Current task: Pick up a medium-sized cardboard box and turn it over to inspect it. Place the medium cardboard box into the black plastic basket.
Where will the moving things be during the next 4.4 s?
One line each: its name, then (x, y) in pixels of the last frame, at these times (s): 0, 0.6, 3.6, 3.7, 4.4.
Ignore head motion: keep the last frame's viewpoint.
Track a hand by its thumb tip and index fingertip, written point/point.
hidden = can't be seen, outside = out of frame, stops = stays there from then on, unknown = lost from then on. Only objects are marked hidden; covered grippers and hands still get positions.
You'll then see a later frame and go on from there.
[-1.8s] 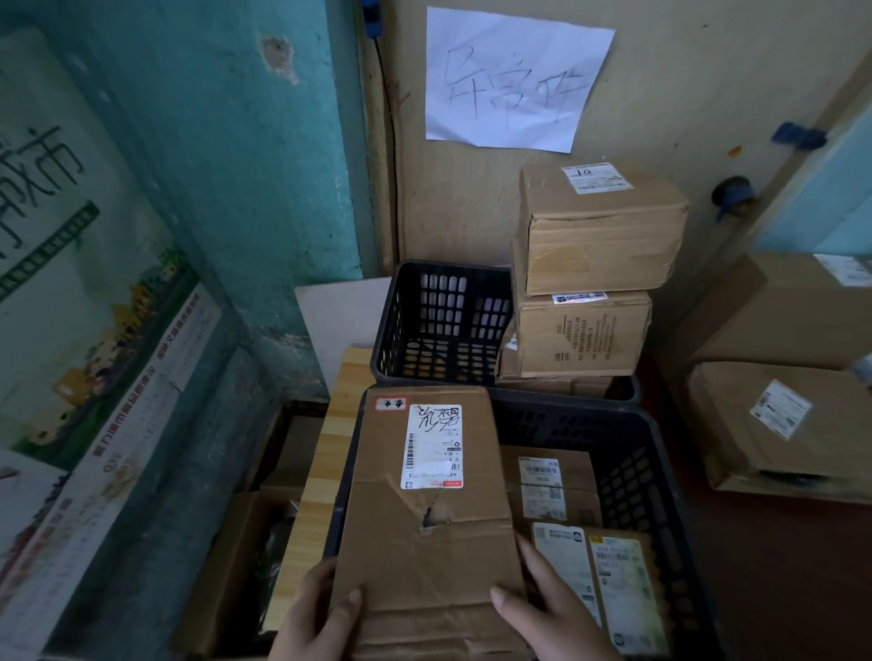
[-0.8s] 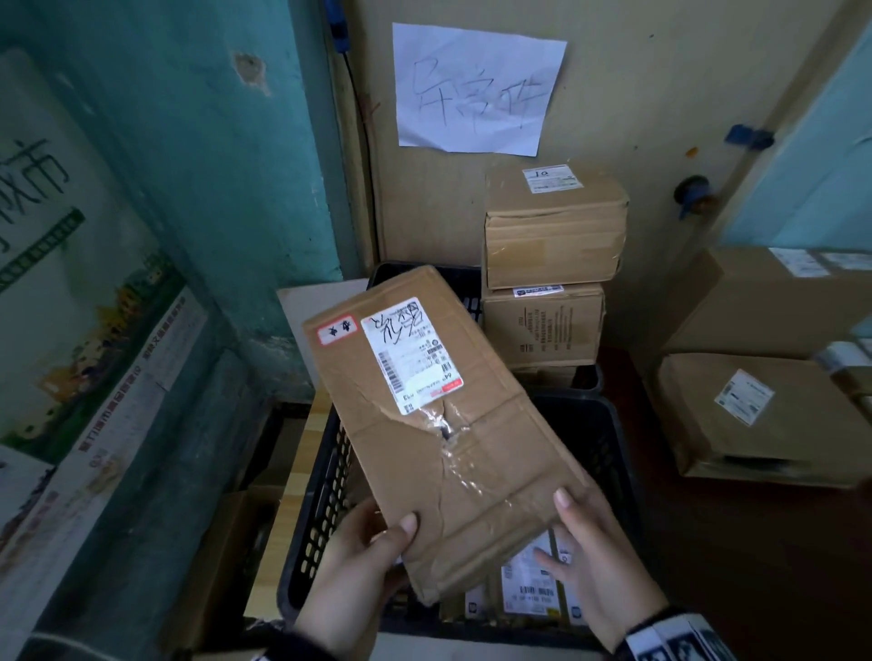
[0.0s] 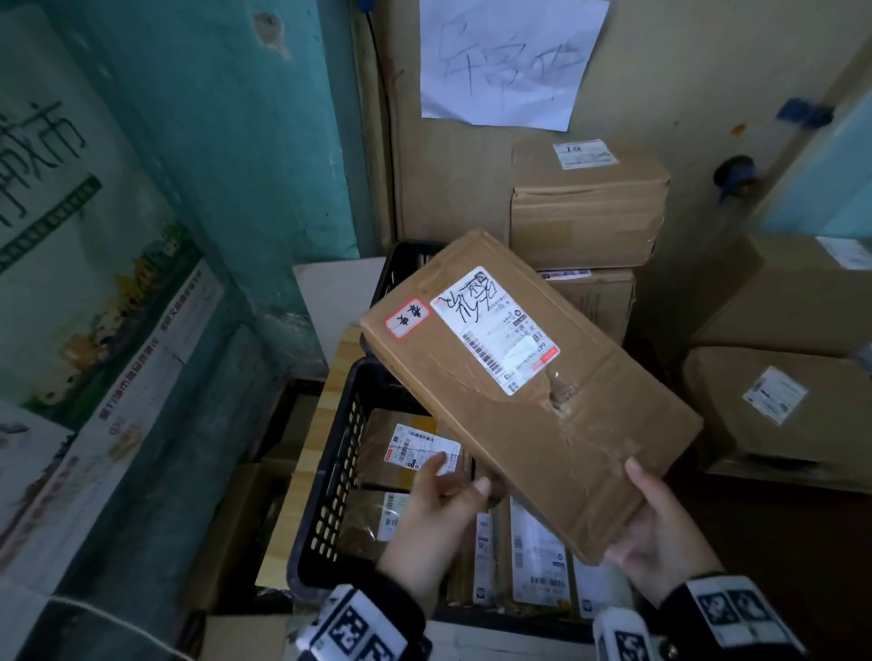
medium flat cardboard box with handwritten label: (531, 388) (540, 380) (451, 426) stops
small narrow parcel with white label: (476, 556) (490, 521) (312, 461) (313, 464) (336, 436)
left hand: (485, 480)/(459, 450) (534, 544)/(507, 521) (286, 472)/(310, 470) (287, 477)/(309, 470) (316, 449)/(338, 443)
right hand: (622, 453)/(601, 449) (650, 426)/(623, 440) (527, 426)/(530, 442) (526, 429)/(530, 445) (526, 430)/(539, 463)

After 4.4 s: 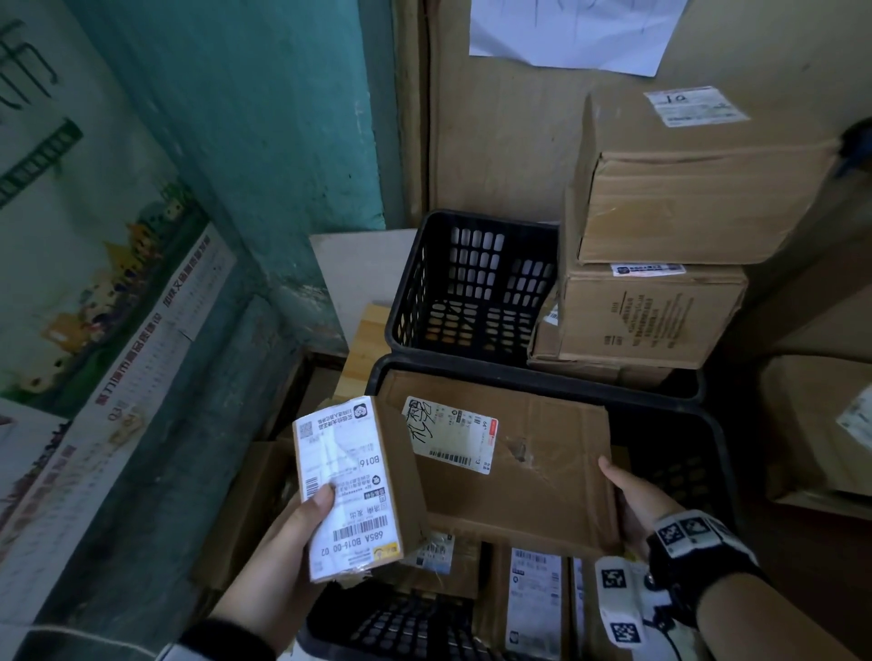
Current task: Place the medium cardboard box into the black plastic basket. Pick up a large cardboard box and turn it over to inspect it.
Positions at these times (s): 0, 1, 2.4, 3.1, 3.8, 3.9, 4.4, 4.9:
small narrow parcel with white label: (357, 487) (437, 455) (632, 476) (649, 488) (649, 478) stops
left hand: (331, 491)/(358, 472) (443, 459)/(442, 443) (675, 495)/(683, 495) (672, 480)/(664, 453) (578, 280)/(592, 219) (664, 229)/(683, 147) outside outside
right hand: (580, 456)/(587, 486) (617, 453)/(620, 459) (664, 494)/(664, 486) (686, 479)/(687, 448) (716, 302)/(683, 263) outside/(814, 215) outside outside

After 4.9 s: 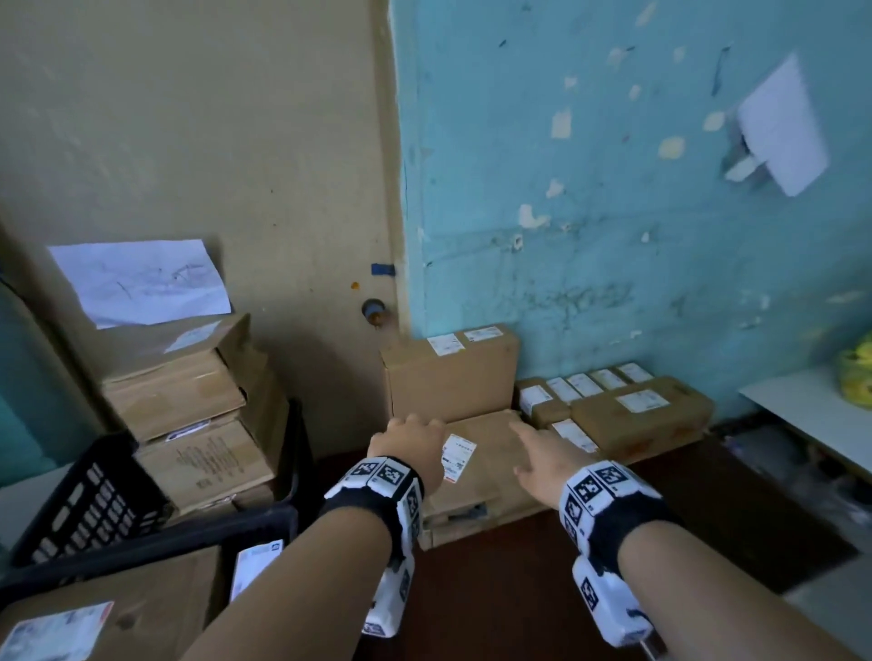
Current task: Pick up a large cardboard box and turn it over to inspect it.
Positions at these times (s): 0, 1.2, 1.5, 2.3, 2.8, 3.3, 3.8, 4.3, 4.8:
large worn cardboard box with slanted label: (477, 474) (477, 474) (477, 474) (474, 460) (479, 454) (480, 368) (499, 203) (561, 82) (551, 97)
left hand: (423, 458)/(431, 435) (440, 369)/(434, 360) (443, 407)/(425, 398) (432, 483)/(400, 483) (424, 464)/(399, 475) (397, 383)/(380, 379) (412, 228)/(359, 206) (432, 112)/(391, 74) (423, 123)/(418, 99)
right hand: (514, 464)/(508, 416) (527, 365)/(525, 356) (527, 399)/(531, 389) (517, 460)/(532, 448) (522, 454)/(542, 445) (535, 372)/(555, 359) (567, 218)/(595, 194) (652, 120)/(655, 82) (613, 137)/(634, 99)

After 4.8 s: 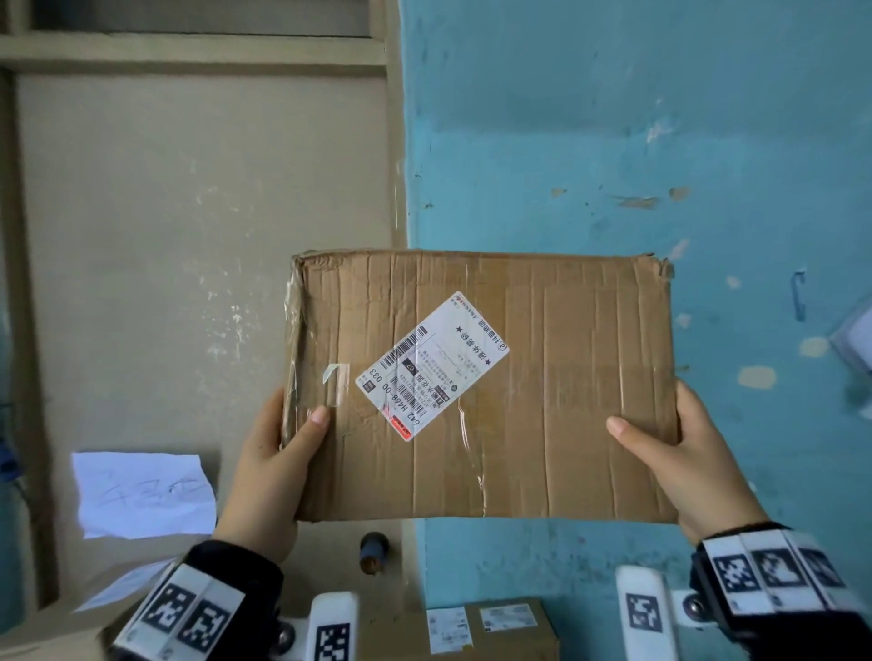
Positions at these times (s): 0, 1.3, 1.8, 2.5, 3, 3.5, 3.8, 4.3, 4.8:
large worn cardboard box with slanted label: (482, 386) (488, 400) (478, 392) (470, 349) (491, 335) (482, 357) (481, 352) (469, 370) (448, 375)
left hand: (323, 408)/(321, 380) (348, 386)/(348, 378) (354, 395)/(347, 373) (310, 371)/(319, 348) (307, 391)/(318, 374) (358, 415)/(314, 343) (337, 396)/(307, 356) (328, 402)/(303, 381) (315, 397)/(292, 390)
right hand: (608, 419)/(630, 372) (638, 421)/(611, 376) (588, 394)/(598, 370) (601, 415)/(603, 367) (599, 401)/(622, 360) (589, 409)/(615, 351) (581, 397)/(613, 358) (569, 405)/(599, 378) (586, 412)/(577, 377)

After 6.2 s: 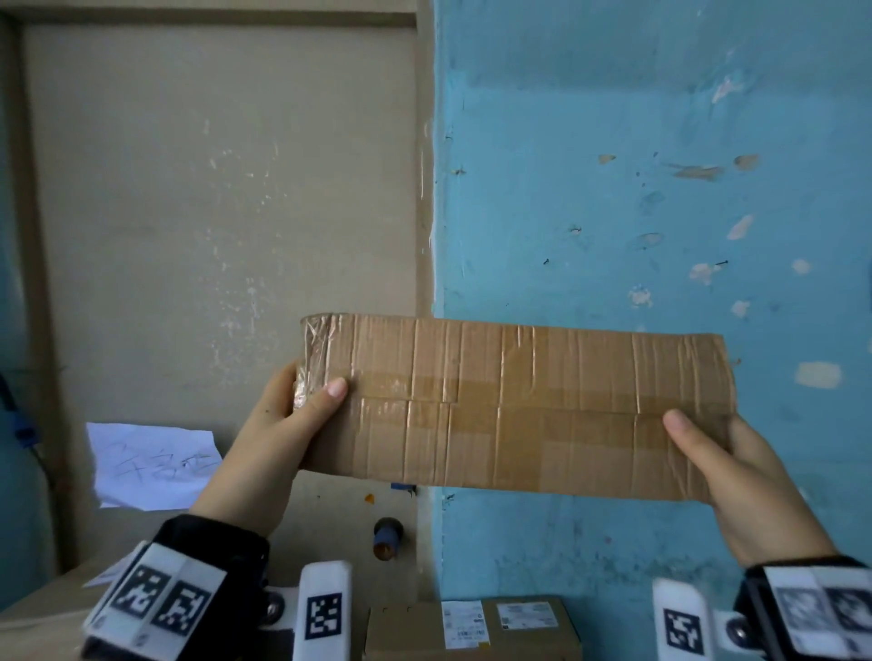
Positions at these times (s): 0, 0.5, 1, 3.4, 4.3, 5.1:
large worn cardboard box with slanted label: (515, 406) (514, 418) (476, 398) (516, 406) (517, 393) (496, 418)
left hand: (353, 382)/(342, 357) (351, 392)/(341, 348) (405, 423)/(368, 316) (503, 474)/(486, 401) (398, 432)/(360, 383) (333, 460)/(350, 459)
right hand: (676, 426)/(656, 399) (677, 441)/(669, 395) (618, 467)/(608, 413) (575, 522)/(575, 524) (675, 460)/(677, 464) (689, 467)/(610, 433)

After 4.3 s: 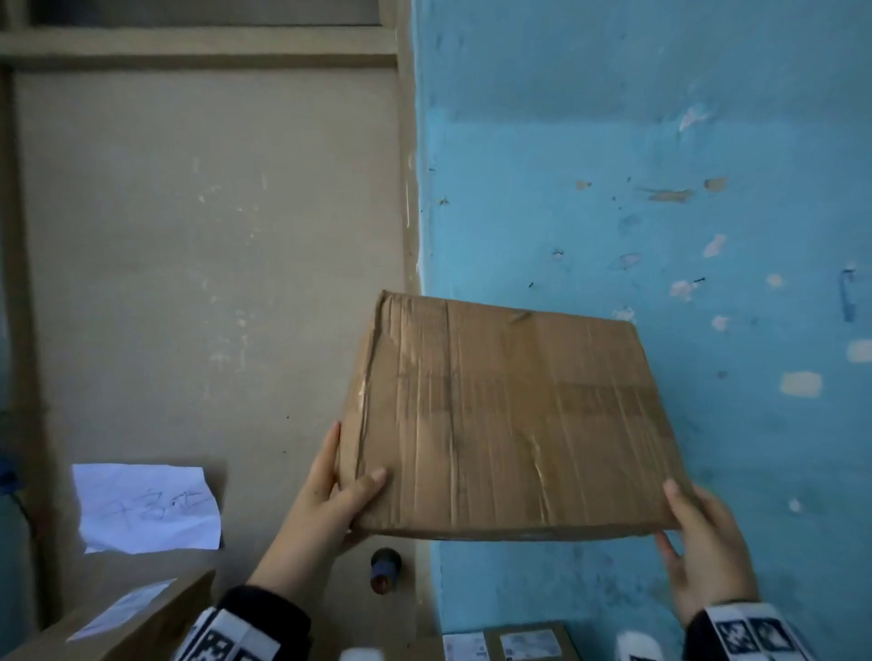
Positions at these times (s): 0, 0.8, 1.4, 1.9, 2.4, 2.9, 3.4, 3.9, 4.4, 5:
large worn cardboard box with slanted label: (507, 420) (487, 446) (447, 428) (453, 444) (468, 471) (476, 483) (494, 473) (496, 497) (454, 544) (383, 596)
left hand: (389, 466)/(351, 416) (326, 495)/(343, 492) (333, 542)/(368, 531) (354, 562)/(375, 559) (316, 545)/(342, 554) (312, 530)/(323, 507) (338, 468)/(340, 446) (343, 528)/(318, 452) (324, 581)/(300, 481) (234, 621)/(210, 544)
right hand: (665, 479)/(667, 484) (672, 492)/(598, 457) (496, 425)/(476, 417) (500, 421)/(481, 427) (572, 417)/(581, 404) (633, 470)/(628, 468) (661, 446)/(655, 447) (640, 506)/(640, 485) (604, 549)/(592, 526) (534, 613)/(528, 570)

